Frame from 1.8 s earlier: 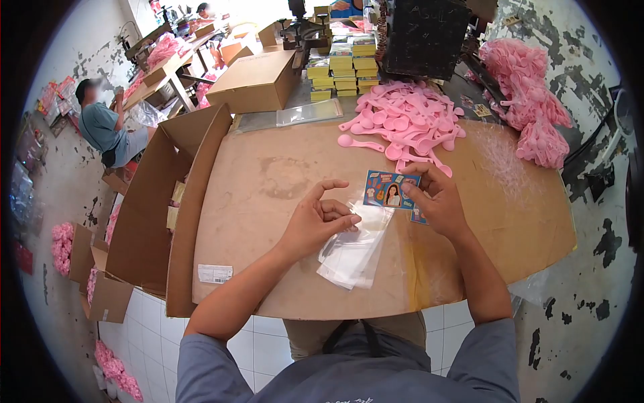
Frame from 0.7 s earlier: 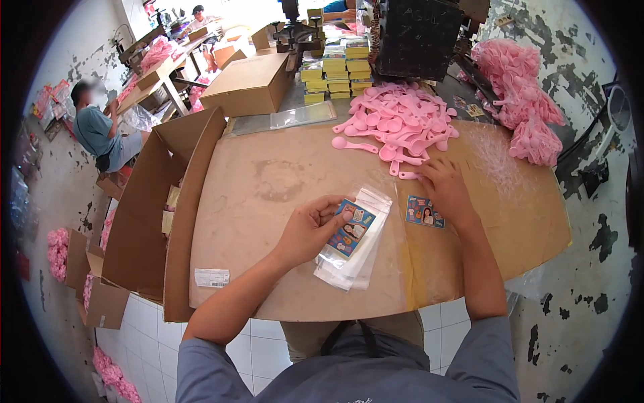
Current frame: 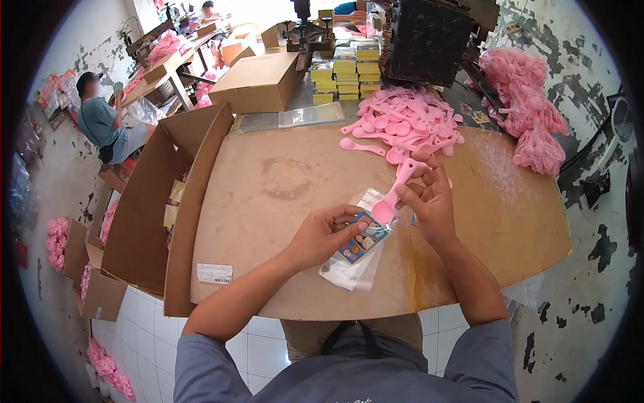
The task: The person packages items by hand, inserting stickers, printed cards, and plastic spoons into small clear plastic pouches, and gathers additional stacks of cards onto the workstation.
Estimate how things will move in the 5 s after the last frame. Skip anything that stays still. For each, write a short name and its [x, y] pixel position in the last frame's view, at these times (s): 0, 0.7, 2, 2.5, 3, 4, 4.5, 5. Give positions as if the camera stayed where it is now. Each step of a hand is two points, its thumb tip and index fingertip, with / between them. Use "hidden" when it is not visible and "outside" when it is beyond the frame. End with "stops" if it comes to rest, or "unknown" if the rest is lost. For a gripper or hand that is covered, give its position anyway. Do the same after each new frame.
blue printed card with yellow back: [361, 238] [360, 237] hidden [355, 243] [351, 252] [351, 242] [350, 248] [348, 233]
clear plastic pouch: [360, 240] [361, 237] [377, 184] [355, 245] [352, 250] [350, 243] [348, 248] [348, 234]
pink plastic spoon: [394, 193] [373, 213] hidden [352, 261] [350, 271] [347, 257] [339, 261] [346, 249]
left hand: [364, 227]/[368, 217] [362, 220]/[367, 212] [347, 208]/[348, 180] [353, 218]/[362, 197] [350, 219]/[355, 194] [343, 210]/[351, 190] [349, 223]/[352, 188] [338, 202]/[341, 178]
right hand: [400, 188]/[412, 155] [391, 202]/[390, 183] [400, 175]/[395, 166] [369, 207]/[363, 196] [360, 188]/[355, 178] [365, 185]/[365, 174] [359, 200]/[358, 184] [515, 165]/[513, 152]

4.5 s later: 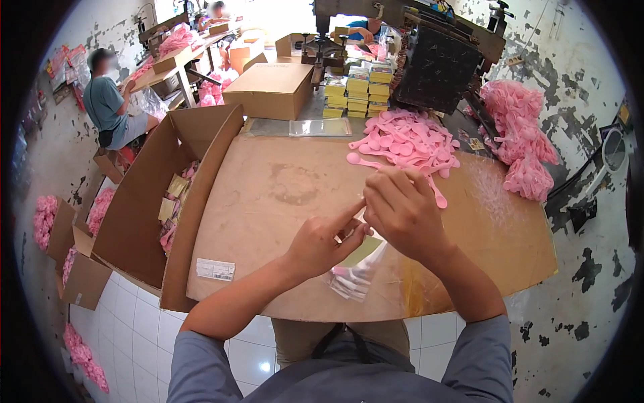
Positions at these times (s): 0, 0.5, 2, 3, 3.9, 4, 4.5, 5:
blue printed card with yellow back: [361, 250] [358, 236] [374, 237] [371, 224] hidden hidden hidden hidden
clear plastic pouch: [359, 250] [358, 237] [374, 238] [371, 226] hidden hidden hidden hidden
pink plastic spoon: [350, 261] [356, 251] [373, 250] [374, 238] hidden hidden hidden hidden
blue printed card with yellow back: [435, 226] [435, 226] [435, 226] [435, 226] [427, 226] [427, 223] [421, 214] [407, 199]
left hand: [361, 227]/[366, 196] [352, 207]/[356, 187] [354, 213]/[365, 211] [357, 206]/[361, 190] [357, 231]/[350, 217] [357, 231]/[351, 219] [354, 223]/[351, 218] [352, 209]/[351, 205]
right hand: [373, 206]/[375, 192] [506, 188]/[505, 176] [397, 216]/[388, 215] [384, 234]/[376, 215] [431, 224]/[432, 211] [429, 221]/[429, 210] [423, 210]/[424, 201] [407, 201]/[407, 189]

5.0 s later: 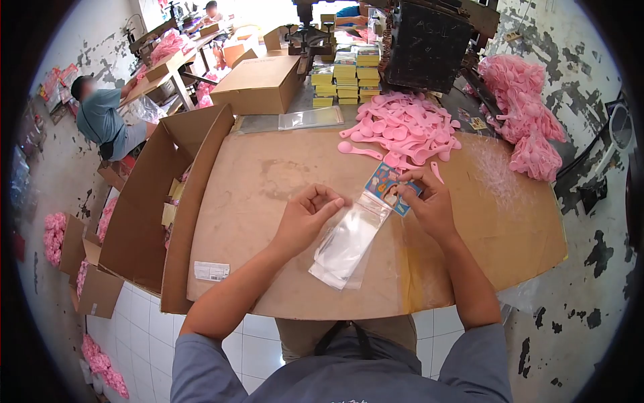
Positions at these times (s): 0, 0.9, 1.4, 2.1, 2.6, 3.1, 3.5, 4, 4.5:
blue printed card with yellow back: [393, 189] [367, 223] [351, 234] [354, 239] [356, 239] [345, 251] [336, 254] [322, 259] [318, 267]
clear plastic pouch: [348, 236] [350, 242] [348, 242] [352, 245] [355, 245] [353, 250] [356, 227] [358, 243] [347, 253]
pink plastic spoon: [437, 174] [437, 174] [438, 181] [393, 194] [373, 214] [340, 258] [361, 230] [331, 268] [322, 278]
left hand: [340, 203]/[339, 198] [356, 230]/[357, 203] [355, 224]/[358, 205] [360, 230]/[366, 214] [359, 224]/[366, 213] [359, 228]/[368, 224] [357, 236]/[367, 202] [352, 220]/[364, 208] [353, 230]/[355, 199]
right hand: [400, 190]/[400, 177] [379, 217]/[374, 193] [425, 171]/[426, 164] [397, 188]/[405, 166] [387, 200]/[389, 179] [380, 222]/[374, 214] [407, 199]/[409, 192] [373, 201]/[372, 190] [366, 212]/[364, 197]

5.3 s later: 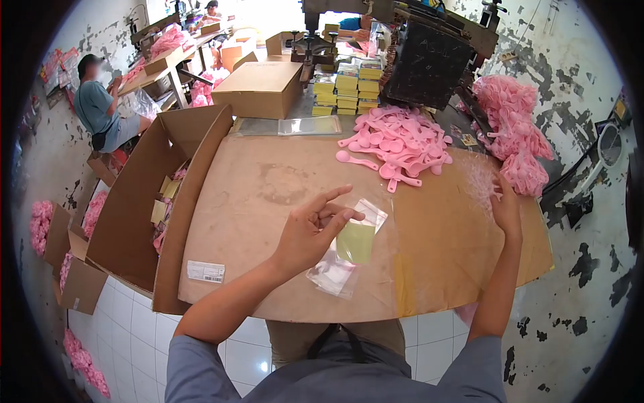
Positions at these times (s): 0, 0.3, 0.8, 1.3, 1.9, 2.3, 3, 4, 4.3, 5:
blue printed card with yellow back: [354, 243] [355, 239] [358, 230] [361, 235] [358, 231] [360, 222] hidden hidden hidden hidden
clear plastic pouch: [353, 244] [355, 240] [358, 231] [361, 236] [358, 234] [360, 224] hidden hidden hidden hidden
pink plastic spoon: [348, 260] [352, 257] [357, 246] [362, 251] [360, 250] [366, 240] hidden hidden hidden hidden
banded bundle of printed cards: hidden hidden hidden hidden hidden hidden hidden [370, 60] [368, 53] [350, 192]
left hand: [345, 212]/[350, 191] [346, 208]/[355, 202] [345, 211]/[350, 205] [341, 212]/[352, 208] [341, 212]/[350, 206] [351, 224]/[354, 214] [334, 223]/[328, 197] [371, 80]/[371, 51] [368, 68]/[365, 41] [350, 220]/[357, 166]
right hand: [495, 194]/[498, 175] [383, 233]/[375, 209] [373, 210]/[366, 203] [380, 214]/[372, 209] [374, 223]/[365, 205] [378, 221]/[370, 209] [393, 195]/[404, 167] [386, 198]/[393, 172] [387, 198]/[393, 172] [390, 198]/[395, 180]

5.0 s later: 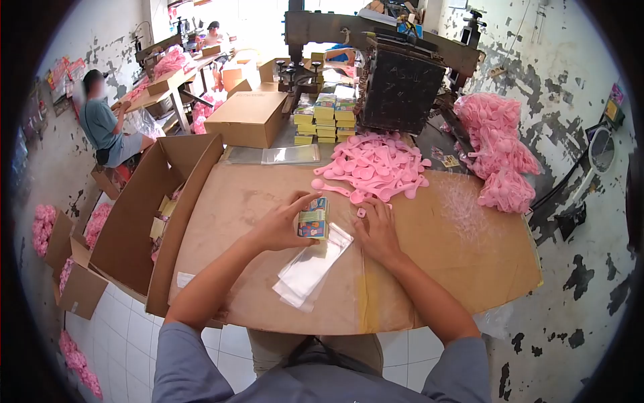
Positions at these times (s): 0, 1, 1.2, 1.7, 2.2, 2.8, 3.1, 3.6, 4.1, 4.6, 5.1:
banded bundle of printed cards: [313, 219] [325, 237] [325, 238] [320, 233] [320, 233] [321, 235] [320, 236] [317, 225] [314, 227] [316, 232] [321, 246]
left hand: [314, 243]/[320, 195] [324, 260]/[328, 213] [325, 253]/[318, 203] [321, 246]/[314, 202] [322, 247]/[314, 204] [321, 250]/[316, 205] [320, 249]/[315, 203] [318, 240]/[308, 200] [314, 230]/[312, 207] [317, 233]/[315, 211] [323, 255]/[325, 223]
right hand: [356, 223]/[361, 206] [336, 247]/[341, 208] [336, 249]/[341, 211] [431, 199]/[430, 193] [427, 198]/[429, 192] [423, 202]/[422, 190] [421, 199]/[420, 192] [421, 199]/[420, 192] [423, 201]/[421, 197] [338, 252]/[341, 211] [339, 263]/[338, 226]

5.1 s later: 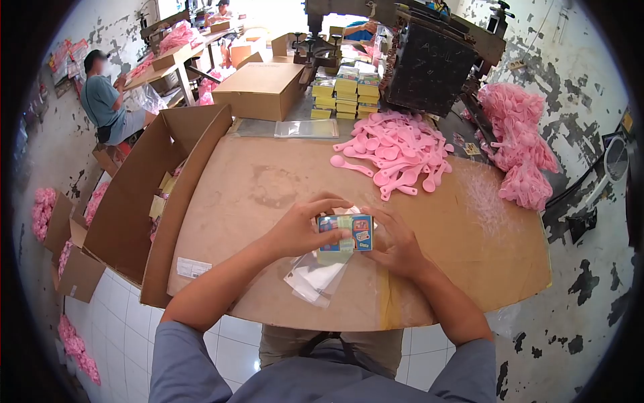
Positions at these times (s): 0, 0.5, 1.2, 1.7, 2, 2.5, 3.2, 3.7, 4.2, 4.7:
banded bundle of printed cards: [345, 232] [345, 229] [335, 217] [331, 217] [332, 219] [319, 194] [270, 149] stops
small stack of blue printed cards: hidden hidden [372, 219] [378, 217] [412, 226] stops
blue printed card: hidden hidden hidden hidden [411, 225] [410, 227] [411, 227] [411, 223] [368, 207] [359, 232]
clear plastic pouch: [326, 261] [326, 261] [326, 261] [326, 261] [326, 261] [326, 261] [326, 261] [326, 261] [330, 247] [322, 253]
left hand: [348, 242]/[351, 205] [342, 253]/[350, 208] [328, 240]/[336, 198] [324, 235]/[330, 199] [324, 237]/[329, 200] [313, 212]/[314, 177] [313, 208]/[308, 197] [331, 223]/[323, 216] [338, 233]/[334, 199] [341, 240]/[339, 200]
right hand: [363, 251]/[366, 209] [358, 254]/[369, 205] [373, 243]/[378, 203] [387, 239]/[384, 207] [424, 243]/[420, 216] [404, 232]/[406, 211] [424, 230]/[426, 213] [427, 216]/[428, 207] [382, 206]/[382, 191] [373, 228]/[369, 213]

